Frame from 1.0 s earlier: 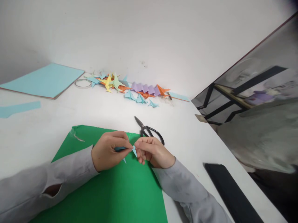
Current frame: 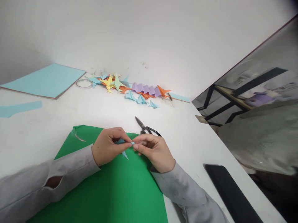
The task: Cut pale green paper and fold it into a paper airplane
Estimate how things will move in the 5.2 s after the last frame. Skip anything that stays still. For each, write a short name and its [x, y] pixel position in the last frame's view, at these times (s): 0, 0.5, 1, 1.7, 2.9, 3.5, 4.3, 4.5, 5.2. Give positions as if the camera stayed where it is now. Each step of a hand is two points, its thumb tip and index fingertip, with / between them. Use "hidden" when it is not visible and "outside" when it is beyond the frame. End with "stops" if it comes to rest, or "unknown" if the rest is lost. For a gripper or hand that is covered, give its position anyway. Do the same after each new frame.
small light blue paper airplane: [125, 146] [125, 145] [125, 145] [125, 145] [125, 146] [125, 145] [126, 146] [126, 146] [130, 132]
left hand: [131, 143]/[132, 145] [131, 143]/[132, 146] [130, 142]/[132, 145] [131, 142]/[132, 146] [129, 144]/[129, 146] [130, 142]/[130, 144] [129, 144]/[131, 147] [129, 144]/[130, 147] [130, 133]/[132, 128]
right hand: [131, 146]/[132, 142] [131, 146]/[132, 143] [131, 144]/[132, 143] [131, 144]/[132, 144] [134, 143]/[132, 147] [137, 134]/[137, 147] [134, 137]/[134, 142] [138, 131]/[135, 140] [145, 126]/[139, 131]

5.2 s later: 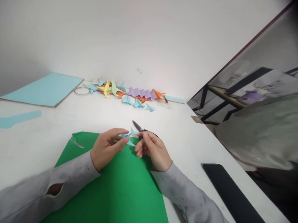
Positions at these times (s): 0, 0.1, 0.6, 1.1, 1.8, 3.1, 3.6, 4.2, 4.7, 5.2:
small light blue paper airplane: [128, 137] [130, 137] [133, 144] [136, 140] [168, 107] [139, 102] [131, 111] [131, 102] [137, 99] [181, 125]
left hand: [129, 138]/[130, 133] [127, 135]/[132, 131] [125, 135]/[134, 135] [122, 129]/[121, 117] [126, 134]/[120, 129] [126, 134]/[124, 135] [126, 137]/[124, 138] stops
right hand: [142, 131]/[137, 136] [140, 132]/[137, 135] [138, 138]/[137, 133] [139, 140]/[141, 136] [168, 108]/[168, 113] [143, 110]/[143, 112] [135, 118]/[137, 123] [141, 117]/[141, 122] [143, 111]/[145, 119] [165, 127]/[163, 135]

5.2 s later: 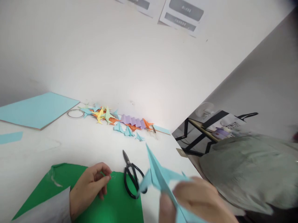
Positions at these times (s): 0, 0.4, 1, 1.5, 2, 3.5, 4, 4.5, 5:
small light blue paper airplane: [163, 181] [150, 139] [149, 138] [151, 139] [149, 141] stops
stack of colored paper with light blue top sheet: [40, 110] [40, 110] [40, 110] [40, 110] [40, 110] [40, 110] [32, 108] [20, 106] [6, 103]
left hand: [114, 175]/[111, 176] [113, 176]/[111, 178] [117, 175]/[113, 180] [116, 177]/[112, 183] [116, 176]/[111, 181] [78, 140]/[79, 136] [32, 127]/[36, 117] [35, 123]/[36, 119] [37, 124]/[38, 120]
right hand: [151, 172]/[149, 182] [153, 142]/[152, 145] [152, 140]/[154, 140] [153, 141]/[155, 142] [153, 140]/[155, 140] [119, 193]/[117, 188] [142, 158]/[141, 159] [101, 147]/[103, 146] [53, 127]/[52, 123]

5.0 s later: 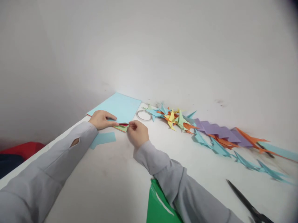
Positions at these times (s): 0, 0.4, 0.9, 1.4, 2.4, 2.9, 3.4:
left hand: [118, 124]/[116, 120] [119, 120]/[116, 120] [117, 115]/[117, 112] [115, 120]/[119, 115] [118, 120]/[119, 115] [116, 118]/[118, 114] [110, 108]/[113, 108]
right hand: [131, 128]/[128, 124] [128, 129]/[129, 127] [128, 125]/[127, 128] [123, 129]/[125, 125] unknown

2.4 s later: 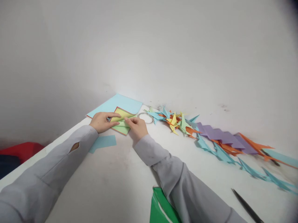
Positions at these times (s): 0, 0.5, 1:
left hand: [118, 122]/[119, 116] [116, 120]/[119, 116] [111, 109]/[114, 110]

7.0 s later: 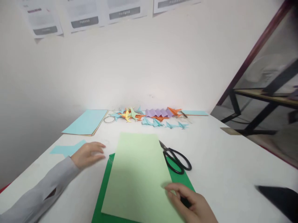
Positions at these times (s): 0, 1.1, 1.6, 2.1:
pale green paper sheet: hidden [140, 168] [152, 169] [147, 150]
left hand: [103, 156]/[103, 153] [117, 177]/[125, 167] [130, 168]/[140, 174] [130, 152]/[130, 157]

